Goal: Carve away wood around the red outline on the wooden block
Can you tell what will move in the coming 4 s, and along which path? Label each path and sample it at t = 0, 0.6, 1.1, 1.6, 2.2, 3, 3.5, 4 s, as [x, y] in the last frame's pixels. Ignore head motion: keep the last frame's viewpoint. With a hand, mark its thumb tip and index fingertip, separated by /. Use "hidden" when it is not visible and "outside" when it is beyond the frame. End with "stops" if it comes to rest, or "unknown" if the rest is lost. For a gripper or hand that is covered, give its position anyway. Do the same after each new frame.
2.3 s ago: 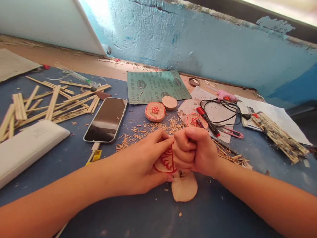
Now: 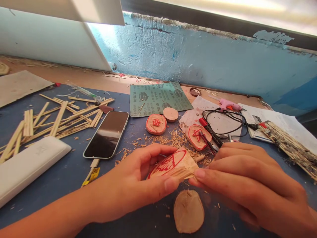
wooden block with red circular drawing: [172, 167] [158, 146] [170, 171] [170, 177] stops
left hand: [180, 180]/[182, 154] [168, 154]/[164, 130] [175, 197]/[180, 146] [175, 201]/[180, 155] [173, 200]/[180, 156] [174, 202]/[177, 156] [174, 202]/[178, 156] [178, 204]/[179, 158]
right hand: [221, 201]/[193, 184] [185, 191]/[184, 195] [210, 164]/[206, 169] [219, 148]/[238, 205] [213, 164]/[235, 228] [211, 140]/[226, 199] [216, 143]/[222, 197] [193, 182]/[225, 225]

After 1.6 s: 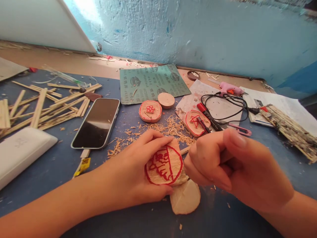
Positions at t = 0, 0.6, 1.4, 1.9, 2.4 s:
right hand: [219, 128]/[238, 193] [211, 149]/[233, 217] [209, 121]/[225, 186] [215, 124]/[220, 184] [186, 170]/[223, 213]

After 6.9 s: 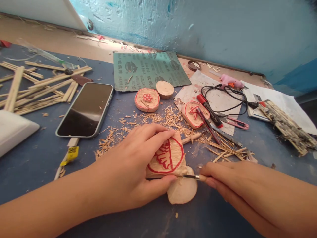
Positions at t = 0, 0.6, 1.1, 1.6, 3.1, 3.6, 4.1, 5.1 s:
wooden block with red circular drawing: [166, 155] [167, 155] [167, 154] [167, 154] [171, 159] [172, 150] [169, 147] [167, 152]
wood-handled carving chisel: hidden [204, 177] [203, 181] [203, 177] hidden [232, 153] [241, 160] [236, 162]
left hand: [173, 174]/[176, 135] [172, 172]/[179, 135] [173, 171]/[180, 133] [174, 170]/[179, 134] [177, 177]/[186, 163] [181, 170]/[193, 179] [179, 166]/[185, 174] [168, 171]/[183, 144]

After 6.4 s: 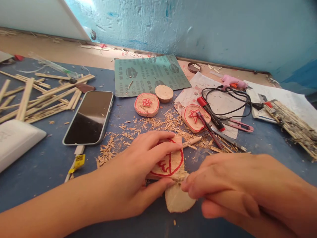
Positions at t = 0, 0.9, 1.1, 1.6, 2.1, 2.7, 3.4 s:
wood-handled carving chisel: [223, 196] [233, 173] [232, 167] [231, 170] [221, 156] [222, 156] [212, 163]
right hand: [204, 210]/[193, 207] [226, 191]/[219, 192] [237, 179]/[228, 186] [217, 184]/[210, 188] [211, 179]/[209, 183] [214, 180]/[208, 182] [196, 176]/[196, 148]

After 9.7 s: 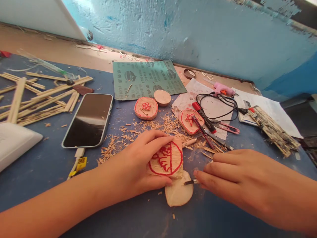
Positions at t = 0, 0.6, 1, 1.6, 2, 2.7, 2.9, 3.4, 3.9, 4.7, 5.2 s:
wooden block with red circular drawing: [165, 157] [160, 148] [157, 145] [160, 147] [160, 149] [165, 163] [166, 163] [166, 163] [166, 163] [165, 163] [162, 157]
wood-handled carving chisel: [197, 181] [207, 159] [209, 157] [191, 142] [196, 148] [204, 156] [202, 156] [200, 155] [189, 181] [203, 165] [216, 160]
left hand: [170, 179]/[175, 141] [165, 167]/[167, 130] [159, 161]/[165, 128] [163, 167]/[165, 131] [161, 164]/[168, 134] [170, 186]/[175, 145] [172, 185]/[177, 147] [171, 185]/[176, 147] [171, 186]/[177, 149] [171, 186]/[176, 148] [168, 177]/[171, 140]
right hand: [213, 182]/[196, 180] [210, 171]/[200, 170] [203, 168]/[191, 160] [181, 150]/[189, 157] [189, 155]/[195, 158] [192, 160]/[200, 117] [185, 161]/[196, 119] [187, 165]/[190, 127] [190, 194]/[189, 193] [188, 182]/[201, 181] [195, 181]/[211, 183]

